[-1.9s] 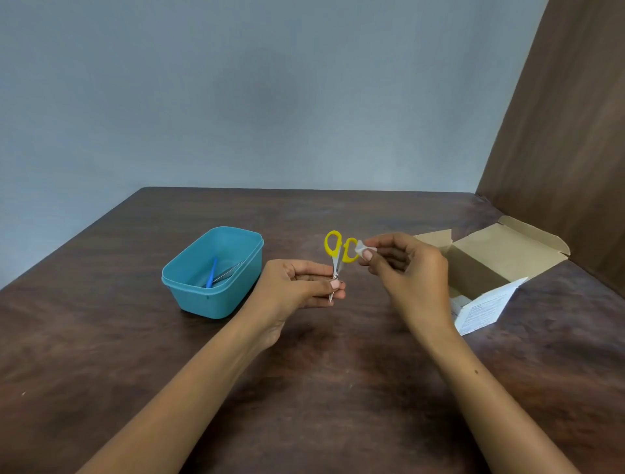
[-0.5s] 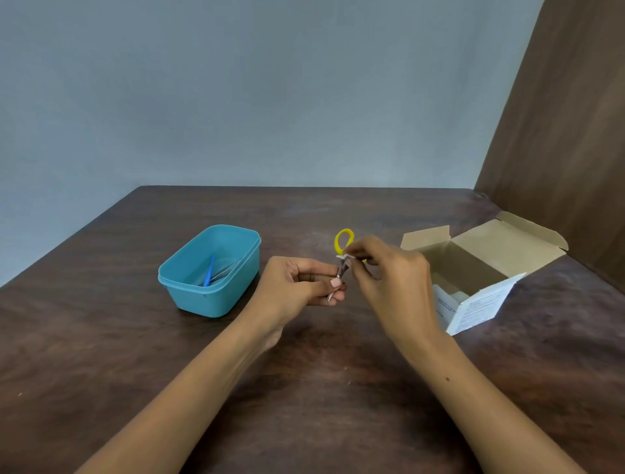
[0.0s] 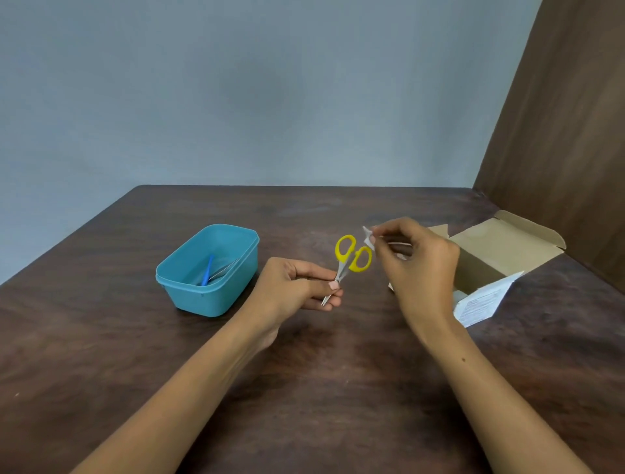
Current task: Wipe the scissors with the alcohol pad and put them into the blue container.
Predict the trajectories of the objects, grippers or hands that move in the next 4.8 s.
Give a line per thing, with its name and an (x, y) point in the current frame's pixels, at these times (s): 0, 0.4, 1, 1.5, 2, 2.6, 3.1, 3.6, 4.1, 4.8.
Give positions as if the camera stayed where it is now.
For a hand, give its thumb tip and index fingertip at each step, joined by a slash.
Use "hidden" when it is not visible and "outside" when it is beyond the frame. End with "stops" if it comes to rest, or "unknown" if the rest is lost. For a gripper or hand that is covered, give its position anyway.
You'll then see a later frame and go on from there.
white alcohol pad: (369, 237) (354, 245) (333, 256) (334, 253) (362, 232) (355, 248) (350, 261) (355, 245) (352, 261) (359, 255)
left hand: (335, 288)/(340, 279) (333, 289)/(334, 281) (332, 289)/(333, 282) (332, 293)/(333, 284) (332, 291)/(336, 282) (328, 291)/(331, 283) (327, 288)/(332, 278) (324, 288)/(329, 281) (321, 279)/(326, 270) (324, 279)/(330, 271)
right hand: (374, 233)/(375, 233) (352, 258)/(344, 256) (345, 266)/(338, 262) (355, 261)/(340, 254) (379, 242)/(366, 231) (366, 272)/(353, 264) (367, 266)/(359, 259) (373, 266)/(367, 262) (362, 258)/(367, 263) (372, 260)/(372, 264)

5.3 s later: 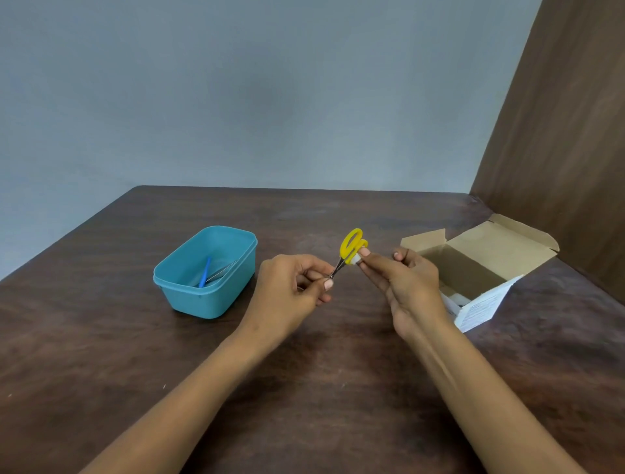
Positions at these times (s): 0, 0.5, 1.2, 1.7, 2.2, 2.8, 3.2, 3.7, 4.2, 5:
yellow-handled scissors: (343, 262) (336, 253) (339, 257) (336, 256) (335, 255) (335, 271) (338, 271) (339, 276) (332, 267) (334, 260)
white alcohol pad: (356, 258) (373, 229) (365, 239) (359, 244) (359, 240) (333, 254) (348, 246) (346, 245) (347, 251) (357, 242)
left hand: (325, 280)/(335, 272) (321, 272)/(328, 266) (318, 274)/(325, 268) (314, 274)/(321, 267) (315, 275)/(323, 266) (338, 285)/(343, 286) (339, 289)/(344, 293) (334, 292)/(340, 296) (331, 283)/(337, 289) (334, 278)/(343, 282)
right hand: (362, 252)/(399, 254) (383, 231)/(405, 241) (378, 242)/(381, 240) (358, 255)/(367, 233) (353, 263)/(365, 235) (337, 260)/(336, 254) (354, 247)/(352, 245) (351, 247)/(353, 245) (358, 257)/(355, 255) (363, 242)/(362, 232)

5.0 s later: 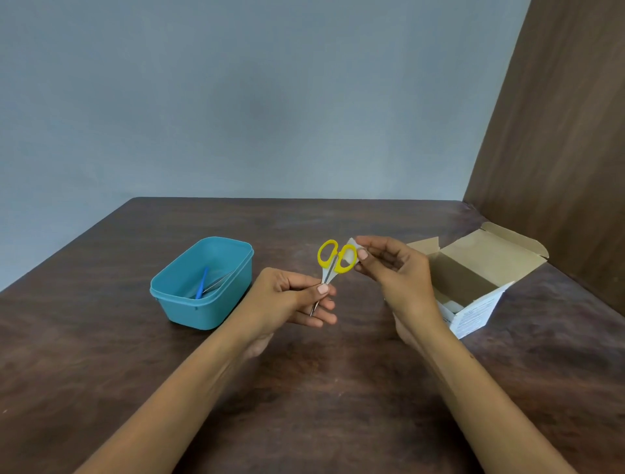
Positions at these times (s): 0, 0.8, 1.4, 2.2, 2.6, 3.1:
yellow-handled scissors: (329, 270) (318, 257) (204, 237) (210, 272) (212, 287) (212, 287)
white alcohol pad: (352, 251) (336, 267) (281, 284) (281, 289) (329, 279) (601, 464)
left hand: (330, 288)/(338, 291) (318, 271)/(326, 274) (196, 245)/(193, 249) (226, 253)/(226, 251) (304, 281)/(309, 266) (532, 430)/(537, 397)
right hand: (358, 251)/(356, 242) (346, 270)/(346, 260) (296, 276)/(281, 272) (291, 283)/(279, 277) (341, 275)/(331, 266) (617, 457)/(605, 441)

